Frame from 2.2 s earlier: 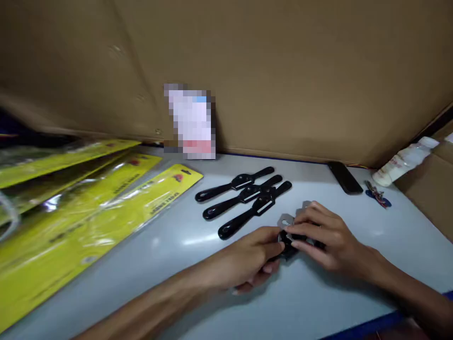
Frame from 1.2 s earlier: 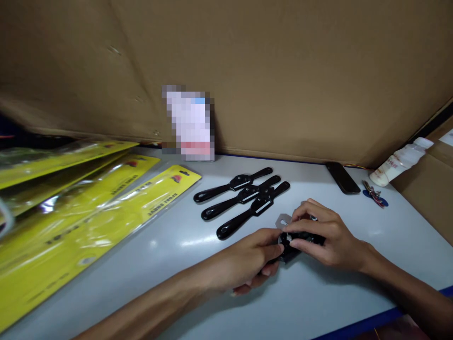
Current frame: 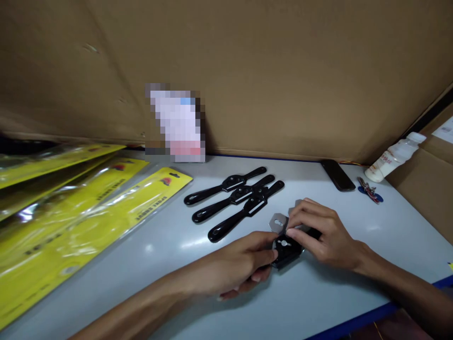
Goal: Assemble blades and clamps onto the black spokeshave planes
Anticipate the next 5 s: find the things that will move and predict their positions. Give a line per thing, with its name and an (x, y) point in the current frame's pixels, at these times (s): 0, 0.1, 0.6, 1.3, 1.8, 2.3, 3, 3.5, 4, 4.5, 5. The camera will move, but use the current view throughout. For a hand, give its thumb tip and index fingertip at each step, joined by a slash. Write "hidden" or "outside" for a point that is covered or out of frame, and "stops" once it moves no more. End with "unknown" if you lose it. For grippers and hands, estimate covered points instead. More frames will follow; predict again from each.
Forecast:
left hand: (283, 256)/(284, 257) (280, 256)/(283, 256) (279, 252)/(282, 251) (278, 252)/(283, 248) (274, 248)/(282, 248) (276, 243)/(283, 245) (278, 251)/(286, 247) (281, 249)/(287, 239) (279, 250)/(285, 241) (280, 250)/(286, 240) (283, 252)/(286, 239)
right hand: (287, 232)/(287, 239) (287, 239)/(278, 237) (276, 248)/(284, 233) (285, 238)/(279, 240) (282, 236)/(283, 240) (287, 236)/(277, 235) (283, 234)/(279, 238) (286, 243)/(283, 252) (288, 236)/(284, 245) (287, 239)/(285, 251) (287, 239)/(294, 256)

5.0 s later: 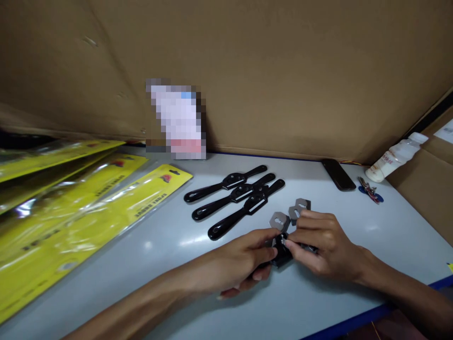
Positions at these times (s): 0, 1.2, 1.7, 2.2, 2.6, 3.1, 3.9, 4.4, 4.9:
black spokeshave with blade and clamp: (282, 251) (287, 263) (291, 251) (317, 180) (313, 177) stops
black spokeshave body: (255, 201) (255, 201) (255, 201) (255, 201) (256, 202) (262, 209) (274, 215) (278, 225) (276, 225)
grey slotted metal blade: (294, 212) (294, 212) (294, 212) (294, 212) (294, 212) (298, 216) (289, 230) (272, 220) (270, 221)
silver wing screw: (283, 241) (291, 253) (294, 242) (319, 176) (315, 174) (317, 174) hidden hidden hidden
left hand: (283, 251)/(286, 238) (285, 261)/(294, 254) (283, 239)/(287, 230) (246, 204)/(243, 206) (252, 211)/(241, 215) (254, 208)/(242, 224) (276, 218)/(263, 238) (278, 224)/(276, 245) (278, 224)/(271, 245)
right hand: (288, 238)/(294, 255) (289, 263)/(279, 253) (291, 226)/(309, 244) (323, 178)/(327, 190) (324, 181)/(322, 180) (299, 222)/(299, 212) (281, 231)/(292, 228) (279, 231)/(282, 234) (280, 230)/(289, 237)

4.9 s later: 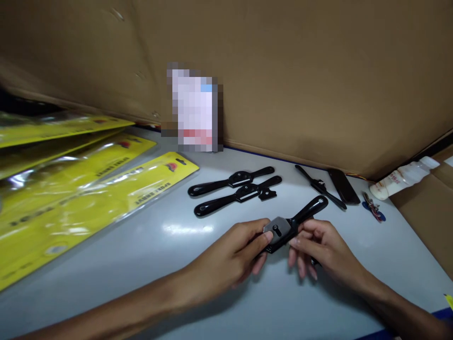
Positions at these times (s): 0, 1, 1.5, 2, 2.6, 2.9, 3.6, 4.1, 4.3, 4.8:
black spokeshave body: (282, 234) (284, 228) (283, 228) (285, 237) (287, 243) (287, 243) (286, 247) (284, 232) (285, 234) (285, 241)
grey slotted metal blade: (277, 230) (274, 220) (275, 221) (280, 231) (283, 236) (283, 235) (283, 229) (272, 220) (274, 221) (277, 229)
black clamp plate: hidden (314, 253) (312, 254) (317, 250) (311, 220) (301, 231) (284, 236) (275, 222) (276, 224) (280, 231)
left hand: (285, 234)/(274, 255) (275, 224)/(252, 245) (277, 224)/(258, 243) (282, 234)/(263, 248) (283, 235)/(268, 253) (282, 235)/(269, 255) (288, 235)/(271, 255) (274, 224)/(260, 245) (278, 229)/(260, 248) (279, 233)/(267, 251)
right hand: (285, 240)/(292, 248) (319, 255)/(331, 251) (311, 264)/(321, 252) (319, 248)/(326, 254) (314, 226)/(303, 196) (302, 227)/(304, 228) (286, 227)/(289, 237) (311, 233)/(308, 236) (299, 247)/(298, 249) (304, 237)/(305, 243)

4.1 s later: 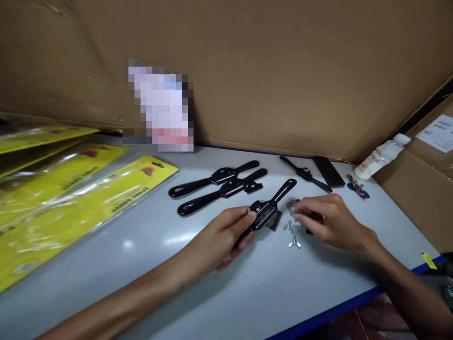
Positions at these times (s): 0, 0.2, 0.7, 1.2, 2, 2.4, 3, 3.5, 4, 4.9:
black spokeshave body: (265, 214) (267, 216) (270, 222) (270, 229) stops
grey slotted metal blade: (256, 207) (257, 208) (263, 214) hidden hidden hidden hidden hidden hidden hidden
black clamp plate: (262, 211) (263, 213) (268, 218) (269, 227) (268, 226) (267, 226) (267, 228) stops
silver wing screw: (289, 227) (287, 228) (289, 220) (271, 221) (268, 219) (267, 220) (267, 223) (264, 223) (264, 223) (268, 224)
left hand: (261, 212)/(248, 234) (265, 216)/(249, 236) (267, 220)/(256, 238) (271, 224)/(260, 243) (270, 223)/(265, 235) (269, 225)/(266, 235) (271, 226)/(263, 237) (266, 228)/(265, 237) (267, 229)/(262, 237) (267, 229)/(269, 237)
right hand: (296, 215)/(294, 219) (288, 231)/(288, 233) (288, 218)/(290, 224) (274, 218)/(274, 223) (274, 214)/(275, 223) (272, 225)/(269, 230) (275, 223)/(264, 229) (273, 226)/(264, 231) (271, 223)/(265, 226) (273, 215)/(269, 224)

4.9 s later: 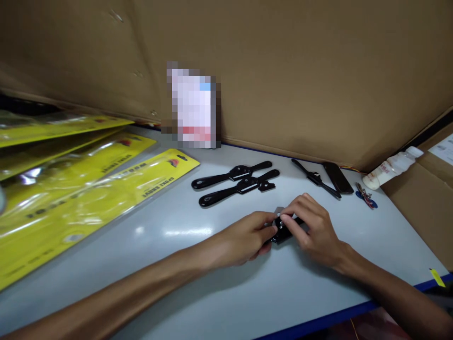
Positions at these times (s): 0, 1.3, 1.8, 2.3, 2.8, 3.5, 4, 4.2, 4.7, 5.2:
right hand: (286, 214)/(282, 223) (286, 217)/(290, 231) (283, 225)/(276, 227) (287, 221)/(279, 223) (288, 219)/(285, 229) (286, 223)/(280, 227) (291, 217)/(280, 216) (290, 221)/(287, 229) (286, 230)/(288, 245) (291, 218)/(279, 216)

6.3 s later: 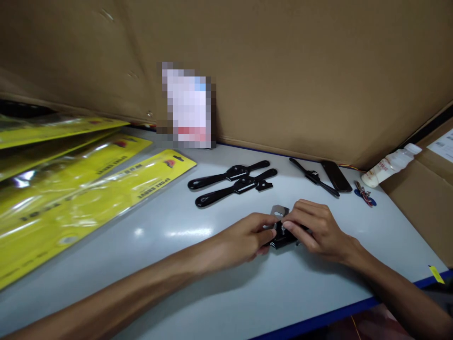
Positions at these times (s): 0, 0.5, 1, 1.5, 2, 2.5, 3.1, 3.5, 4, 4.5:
black spokeshave with blade and clamp: (312, 177) (312, 177) (307, 179) (299, 181) stops
grey slotted metal blade: (280, 212) (280, 212) (280, 212) (280, 212) (280, 212) (280, 212) (280, 212) (281, 211) (283, 210) (290, 197)
left hand: (281, 231)/(284, 242) (285, 230)/(284, 219) (234, 176)/(235, 174) (235, 180)/(231, 177) (234, 177)/(222, 183) (237, 178)/(221, 185) (235, 179)/(219, 186) (238, 180)/(222, 186) (242, 184)/(234, 184) (242, 185)/(240, 186)
right hand: (284, 222)/(285, 230) (295, 208)/(305, 228) (310, 185)/(318, 197) (307, 192)/(310, 187) (306, 192)/(305, 189) (308, 194)/(305, 194) (278, 216)/(277, 203) (280, 216)/(280, 204) (280, 218)/(286, 210) (286, 195)/(295, 201)

